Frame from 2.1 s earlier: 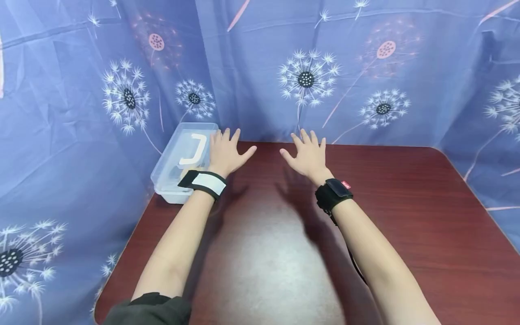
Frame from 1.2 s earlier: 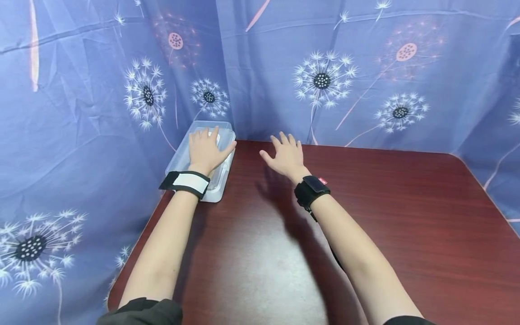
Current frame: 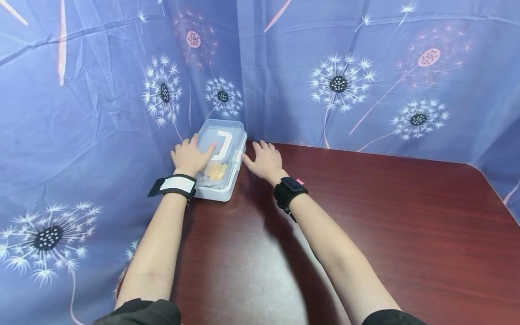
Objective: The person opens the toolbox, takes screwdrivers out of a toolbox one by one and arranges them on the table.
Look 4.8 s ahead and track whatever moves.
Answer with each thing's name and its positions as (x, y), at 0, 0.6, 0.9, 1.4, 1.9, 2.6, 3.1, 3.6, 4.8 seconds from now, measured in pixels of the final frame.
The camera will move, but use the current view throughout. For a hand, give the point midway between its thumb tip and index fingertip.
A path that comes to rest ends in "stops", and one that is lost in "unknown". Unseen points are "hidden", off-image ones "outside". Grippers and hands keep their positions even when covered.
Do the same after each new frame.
white plastic toolbox with clear lid: (218, 161) (217, 160) (217, 160) (226, 161) (237, 163) (251, 167) (262, 169) (272, 172) (296, 182)
left hand: (208, 139) (206, 141) (207, 143) (216, 144) (227, 145) (242, 149) (252, 152) (262, 153) (287, 164)
right hand: (251, 148) (236, 149) (233, 148) unknown

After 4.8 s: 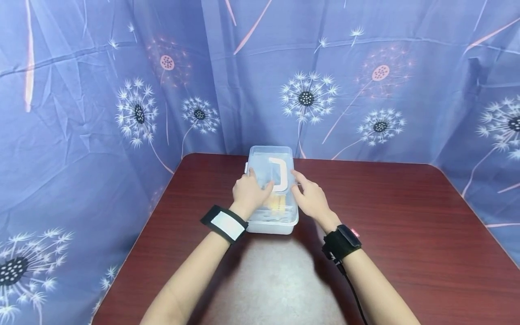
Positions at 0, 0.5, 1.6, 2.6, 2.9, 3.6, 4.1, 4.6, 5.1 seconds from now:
white plastic toolbox with clear lid: (271, 190) (278, 193) stops
left hand: (263, 174) (271, 177) (293, 173) (305, 171) (312, 181) (303, 170) (292, 174) (286, 172) (281, 172)
right hand: (295, 177) (303, 180) (306, 183) (311, 182) stops

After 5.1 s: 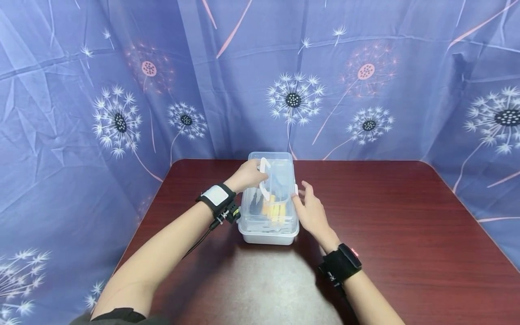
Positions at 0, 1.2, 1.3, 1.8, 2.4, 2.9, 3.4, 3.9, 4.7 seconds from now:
left hand: (269, 176) (269, 176) (268, 177) (269, 177) (269, 176) (269, 175) (268, 177) (265, 175) (252, 167)
right hand: (301, 187) (297, 192) (297, 191) (302, 189) (311, 198) (303, 203) (300, 198) (299, 192) (298, 193)

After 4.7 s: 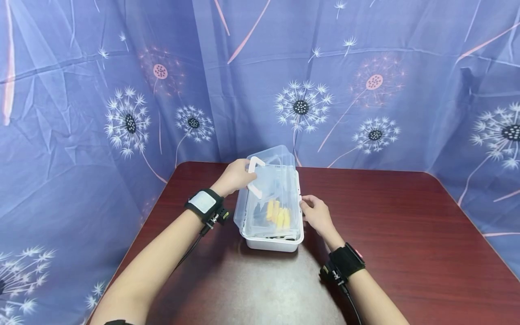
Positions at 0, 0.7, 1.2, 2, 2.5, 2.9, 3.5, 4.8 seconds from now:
left hand: (259, 171) (252, 171) (239, 171) (223, 172) (212, 179) (209, 182) (201, 175) (200, 181)

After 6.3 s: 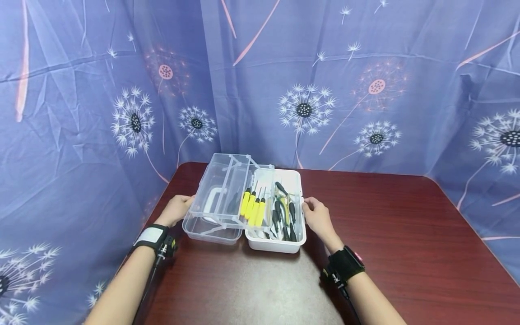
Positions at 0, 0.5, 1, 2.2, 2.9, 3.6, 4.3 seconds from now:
left hand: (200, 200) (200, 206) (193, 184) (203, 194) (198, 214) (202, 198) (197, 199)
right hand: (305, 202) (305, 202) (305, 202) (305, 202) (306, 187) (271, 196) (265, 204)

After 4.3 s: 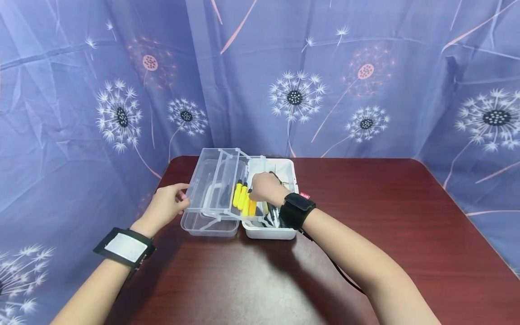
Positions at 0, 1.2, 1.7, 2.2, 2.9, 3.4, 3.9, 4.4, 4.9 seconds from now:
yellow-handled screwdriver: (253, 204) (257, 201) (257, 198) (258, 185) (276, 186) (295, 182) (315, 184) (328, 182) (328, 188)
right hand: (259, 195) (258, 195) (259, 194) (262, 183) (280, 183) (300, 178) (320, 183) (332, 181) (332, 187)

